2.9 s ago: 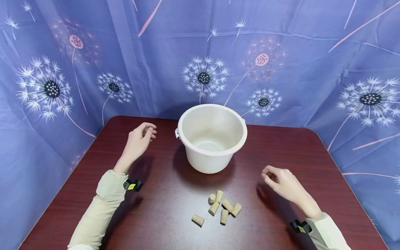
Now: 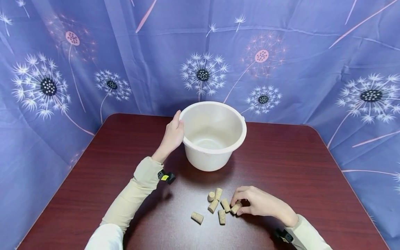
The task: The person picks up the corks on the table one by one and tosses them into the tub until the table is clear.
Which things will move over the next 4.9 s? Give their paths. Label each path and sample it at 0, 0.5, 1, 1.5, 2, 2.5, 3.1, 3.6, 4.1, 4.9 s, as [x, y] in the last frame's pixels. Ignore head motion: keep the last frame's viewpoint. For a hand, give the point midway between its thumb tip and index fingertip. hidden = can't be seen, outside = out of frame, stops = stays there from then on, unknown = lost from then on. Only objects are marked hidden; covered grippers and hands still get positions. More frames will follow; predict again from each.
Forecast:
tan cork: [236, 208] [238, 197] [237, 192] [238, 186] [240, 179] [242, 173] [243, 166] [246, 161] [248, 155] [248, 145]
right hand: [237, 211] [238, 202] [237, 195] [238, 188] [242, 178] [243, 174] [244, 166] [246, 161] [248, 154] [248, 143]

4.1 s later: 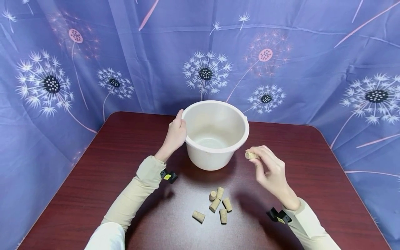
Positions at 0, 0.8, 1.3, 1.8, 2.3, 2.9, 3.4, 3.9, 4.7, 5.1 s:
tan cork: [251, 155] [251, 145] [248, 137] [246, 131] [202, 132] hidden hidden hidden hidden hidden
right hand: [251, 153] [251, 142] [248, 135] [245, 127] [247, 127] [252, 140] [249, 158] [236, 175] [216, 191] [213, 196]

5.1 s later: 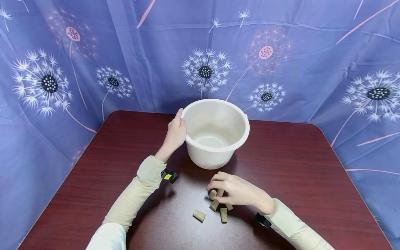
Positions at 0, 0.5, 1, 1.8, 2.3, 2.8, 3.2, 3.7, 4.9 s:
tan cork: [213, 194] [213, 195] [213, 195] [211, 194] [211, 195] [211, 193] [211, 191] [211, 190] [211, 183]
right hand: [213, 195] [212, 199] [213, 199] [212, 194] [212, 194] [212, 191] [212, 190] [212, 189] [213, 183]

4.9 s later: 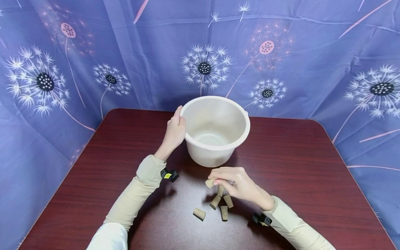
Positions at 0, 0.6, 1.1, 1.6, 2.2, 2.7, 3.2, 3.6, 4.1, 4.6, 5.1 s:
tan cork: [211, 183] [211, 180] [212, 180] [214, 178] [215, 175] [218, 170] [223, 163] [226, 156] [231, 147] [237, 131] [207, 135]
right hand: [212, 182] [214, 179] [215, 179] [217, 176] [219, 174] [223, 170] [227, 163] [231, 157] [235, 147] [242, 132] [245, 134]

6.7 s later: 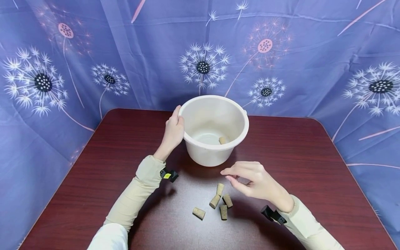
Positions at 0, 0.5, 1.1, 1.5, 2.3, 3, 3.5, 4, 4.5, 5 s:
tan cork: [220, 189] [220, 189] [220, 189] [220, 189] [218, 189] [218, 189] [217, 186] [217, 184] [217, 183] [218, 180]
right hand: [228, 177] [222, 190] [220, 190] [220, 191] [221, 191] [219, 191] [219, 188] [218, 186] [217, 185] [218, 183]

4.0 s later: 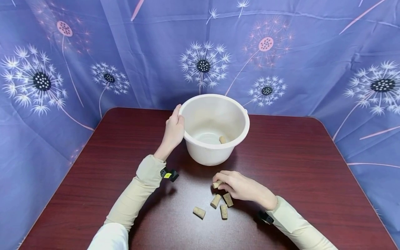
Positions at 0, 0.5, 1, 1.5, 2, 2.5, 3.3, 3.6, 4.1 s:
tan cork: [217, 184] [218, 183] [218, 181] [218, 178] [220, 174] [221, 172] [225, 169] [227, 165] [231, 163]
right hand: [218, 186] [218, 185] [219, 182] [219, 179] [219, 175] [221, 174] [225, 169] [227, 167] [231, 163]

